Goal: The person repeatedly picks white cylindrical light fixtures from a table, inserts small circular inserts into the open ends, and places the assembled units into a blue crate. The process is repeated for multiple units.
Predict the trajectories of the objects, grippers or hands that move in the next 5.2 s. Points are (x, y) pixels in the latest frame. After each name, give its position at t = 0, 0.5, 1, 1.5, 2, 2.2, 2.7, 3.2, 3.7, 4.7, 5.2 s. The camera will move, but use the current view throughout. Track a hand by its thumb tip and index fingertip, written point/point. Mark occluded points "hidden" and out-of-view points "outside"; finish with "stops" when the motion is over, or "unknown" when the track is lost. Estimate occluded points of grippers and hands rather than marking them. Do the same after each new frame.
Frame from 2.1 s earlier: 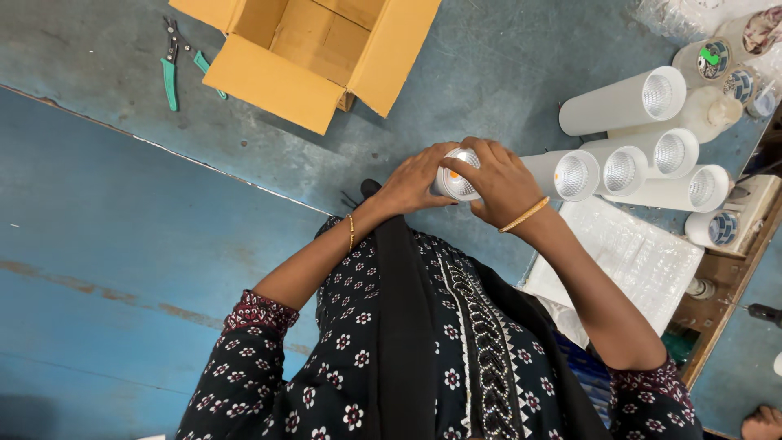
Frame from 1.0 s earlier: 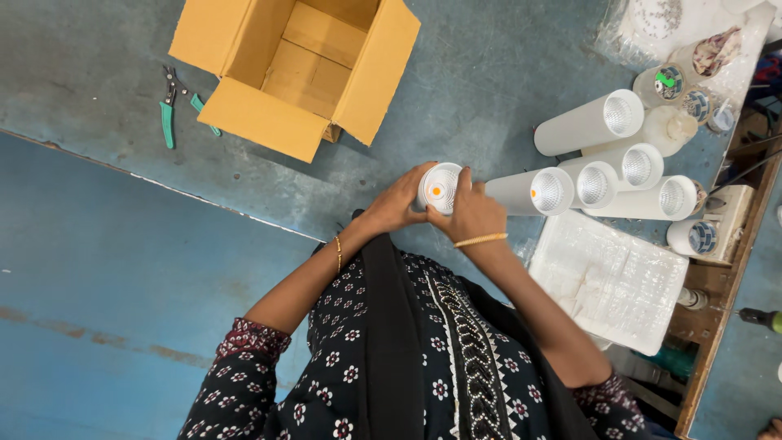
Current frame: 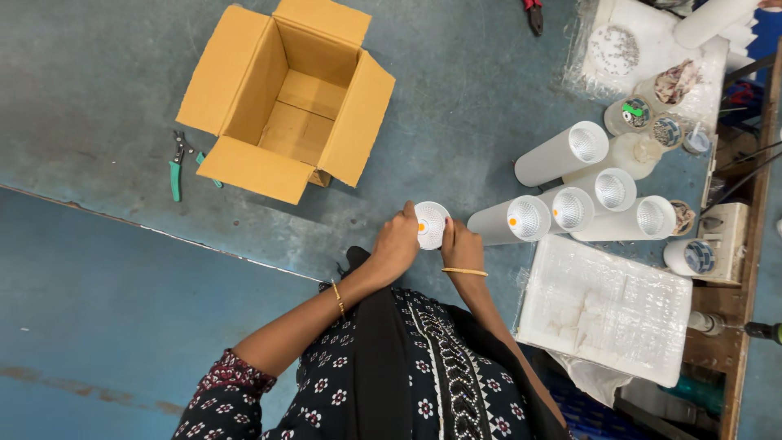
white cylindrical light fixture: (428, 226) (423, 230) (424, 236) (422, 234) (424, 237) (421, 233) (365, 234) (383, 233) (378, 229) (356, 236) (356, 239)
left hand: (410, 232)/(406, 205) (407, 242)/(399, 203) (410, 220)/(402, 223) (403, 239)/(398, 218) (412, 219)/(402, 226) (408, 218)/(405, 214) (343, 215)/(359, 210) (383, 262)/(379, 196) (387, 224)/(390, 200) (344, 214)/(345, 209) (349, 223)/(354, 218)
right hand: (448, 220)/(446, 231) (442, 221)/(441, 234) (441, 238)/(438, 226) (444, 224)/(446, 243) (443, 239)/(440, 228) (427, 244)/(435, 220) (360, 261)/(370, 207) (368, 258)/(394, 203) (395, 232)/(400, 222) (390, 236)/(392, 247) (385, 231)/(388, 252)

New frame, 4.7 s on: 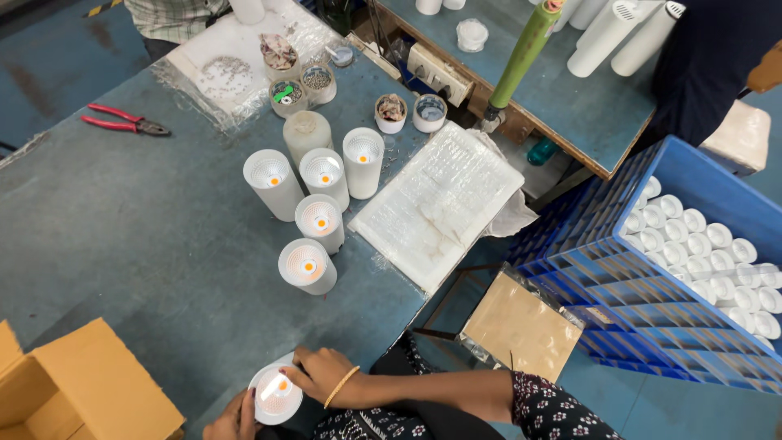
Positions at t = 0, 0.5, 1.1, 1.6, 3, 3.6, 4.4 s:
white cylindrical light fixture: (276, 395) (281, 395) (289, 389) (289, 389) (318, 351) (380, 359) (517, 330)
left hand: (253, 391)/(252, 384) (268, 387)/(268, 376) (271, 387)/(270, 376) (293, 396)/(264, 368) (338, 369)/(299, 329) (382, 394)/(374, 326) (502, 359)/(520, 303)
right hand: (283, 371)/(301, 366) (277, 373)/(305, 372) (290, 376)/(299, 359) (272, 372)/(300, 355) (330, 377)/(311, 324) (398, 358)/(365, 322) (540, 337)/(536, 301)

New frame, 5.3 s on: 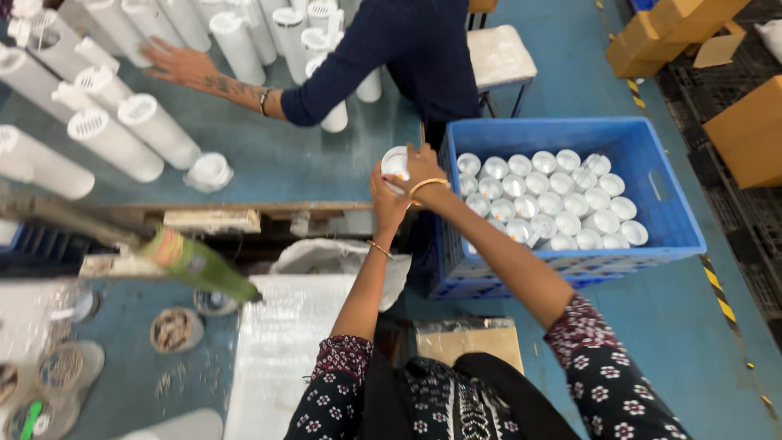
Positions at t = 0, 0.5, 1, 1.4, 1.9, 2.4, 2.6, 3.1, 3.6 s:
white cylindrical light fixture: (397, 169) (394, 152) (393, 158) (393, 161) (390, 165) (389, 162) stops
left hand: (423, 170)/(379, 138) (420, 158)/(379, 120) (420, 164)/(378, 126) (421, 165)/(381, 128) (346, 22)/(314, 0) outside (374, 64)/(368, 71) (416, 154)/(403, 129) (416, 163)/(405, 98)
right hand: (375, 176)/(403, 133) (375, 144)/(380, 129) (372, 142)/(372, 137) (386, 167)/(363, 152) (378, 173)/(372, 125) (372, 171)/(366, 119) (369, 168)/(397, 103) (386, 216)/(411, 183) (452, 358)/(460, 334)

